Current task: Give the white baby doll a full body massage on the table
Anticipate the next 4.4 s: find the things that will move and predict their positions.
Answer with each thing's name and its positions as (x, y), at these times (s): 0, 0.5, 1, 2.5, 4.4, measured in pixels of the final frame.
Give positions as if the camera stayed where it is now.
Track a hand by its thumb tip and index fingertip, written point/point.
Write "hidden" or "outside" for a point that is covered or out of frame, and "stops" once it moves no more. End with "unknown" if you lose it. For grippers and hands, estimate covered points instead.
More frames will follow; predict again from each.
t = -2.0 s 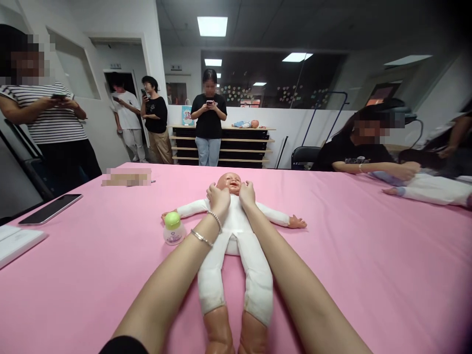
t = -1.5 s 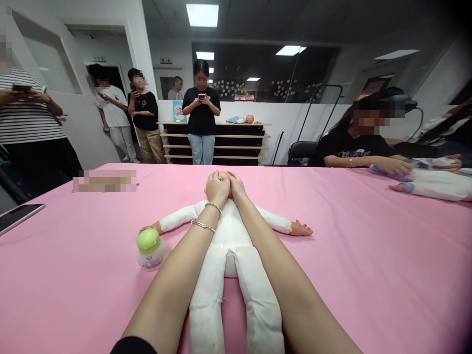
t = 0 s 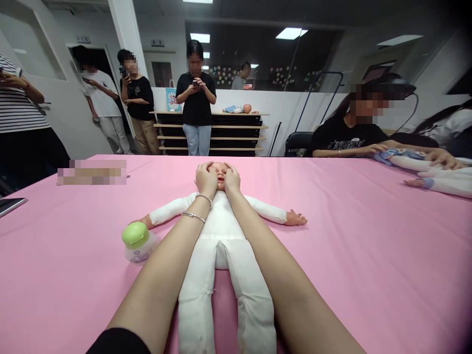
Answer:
left hand: (210, 168)/(214, 163) (211, 169)/(214, 163) (213, 169)/(214, 163) (210, 169)/(215, 164) (220, 174)/(211, 163)
right hand: (228, 170)/(223, 163) (228, 171)/(223, 163) (226, 169)/(223, 163) (228, 170)/(223, 163) (219, 183)/(227, 164)

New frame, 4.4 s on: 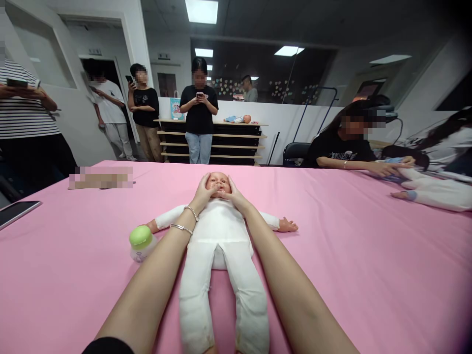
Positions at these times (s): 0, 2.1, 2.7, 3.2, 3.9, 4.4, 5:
small clear bottle with green cap: (143, 243) (143, 243) (143, 243) (143, 243) (143, 243) (143, 237) (198, 262)
left hand: (219, 183)/(211, 172) (222, 192)/(208, 174) (219, 190)/(208, 174) (215, 188)/(208, 174) (192, 235)/(207, 225) (153, 228)/(120, 216) (198, 269)/(214, 263)
right hand: (218, 191)/(226, 174) (221, 191)/(227, 177) (222, 190)/(227, 177) (228, 185)/(226, 177) (244, 213)/(240, 207) (266, 223)/(245, 212) (236, 238)/(207, 231)

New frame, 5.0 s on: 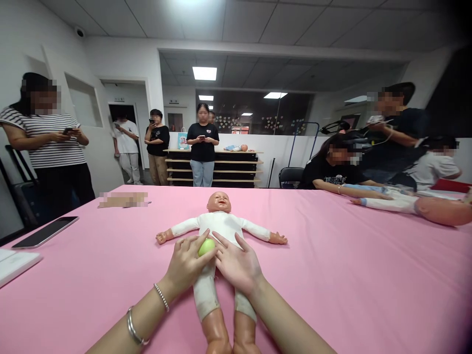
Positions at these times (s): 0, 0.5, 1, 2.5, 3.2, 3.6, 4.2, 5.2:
small clear bottle with green cap: (206, 252) (173, 238) (170, 242) stops
left hand: (207, 255)/(218, 250) (180, 232)/(173, 222) (222, 248)/(231, 242) (211, 241)/(211, 229) (208, 239)/(208, 226) (204, 237)/(205, 227) (205, 238)/(206, 228) (214, 245)/(220, 244)
right hand: (232, 232)/(212, 230) (232, 235)/(223, 227) (230, 241)/(221, 230) (229, 240)/(230, 225) (233, 237)/(236, 225) unknown

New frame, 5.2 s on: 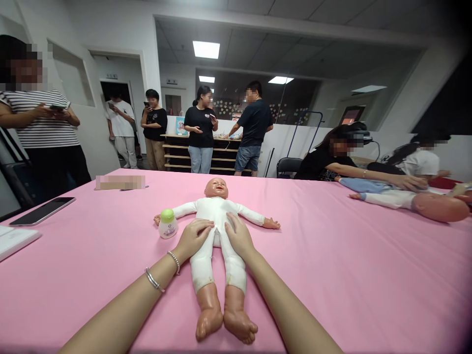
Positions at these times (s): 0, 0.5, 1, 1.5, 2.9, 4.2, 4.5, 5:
left hand: (211, 227)/(216, 227) (211, 213)/(212, 208) (211, 213)/(209, 206) (208, 213)/(206, 206) (204, 211)/(206, 209) (202, 212)/(205, 205) (195, 209)/(193, 200) (195, 208)/(192, 199)
right hand: (226, 223)/(223, 215) (227, 227)/(225, 213) (227, 229)/(218, 226) (223, 211)/(222, 205) (227, 211)/(223, 209) (231, 212)/(233, 206) (238, 211)/(238, 202) (235, 210)/(233, 202)

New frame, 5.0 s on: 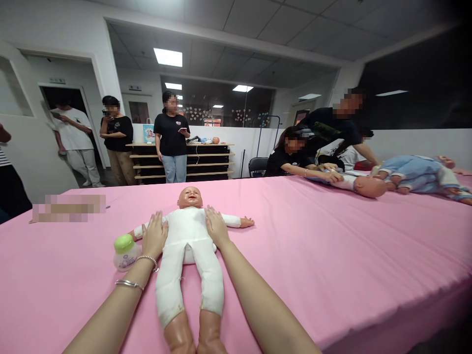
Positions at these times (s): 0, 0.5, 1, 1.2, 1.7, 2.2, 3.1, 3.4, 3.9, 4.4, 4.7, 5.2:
left hand: (165, 223)/(161, 213) (161, 222)/(154, 213) (159, 224)/(152, 217) (166, 226)/(165, 216) (177, 228)/(179, 217) (181, 262)/(187, 243) (186, 294)/(195, 298) (159, 245)/(167, 241) (186, 274)/(195, 266) (169, 251)/(175, 237) (189, 297)/(202, 294) (167, 251)/(174, 242)
right hand: (208, 218)/(206, 209) (214, 215)/(218, 206) (218, 217)/(227, 209) (211, 219)/(210, 209) (200, 227)/(199, 216) (193, 278)/(182, 245) (202, 242)/(198, 223) (194, 275)/(176, 267) (201, 240)/(195, 228) (202, 253)/(188, 244) (195, 251)/(196, 221) (218, 300)/(196, 299)

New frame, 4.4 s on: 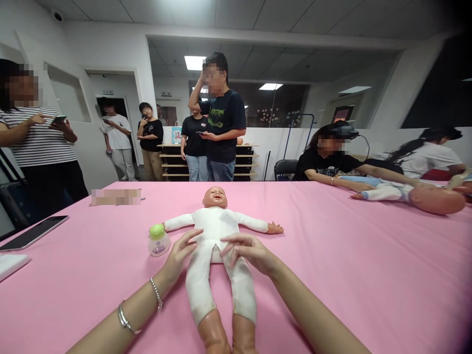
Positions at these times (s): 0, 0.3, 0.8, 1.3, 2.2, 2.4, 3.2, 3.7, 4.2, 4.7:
left hand: (198, 244)/(203, 232) (217, 291)/(229, 291) (196, 244)/(203, 236) (215, 283)/(206, 300) (208, 216)/(208, 211) (216, 221)/(220, 214) (193, 219)/(190, 212) (195, 219)/(195, 213) (200, 219)/(202, 211) (198, 218)/(200, 211)
right hand: (233, 250)/(217, 240) (222, 248)/(223, 220) (249, 298)/(226, 294) (228, 270)/(218, 268) (222, 218)/(220, 213) (217, 221)/(212, 216) (240, 219)/(244, 214) (239, 220)/(239, 215) (234, 219)/(231, 213) (236, 218)/(230, 212)

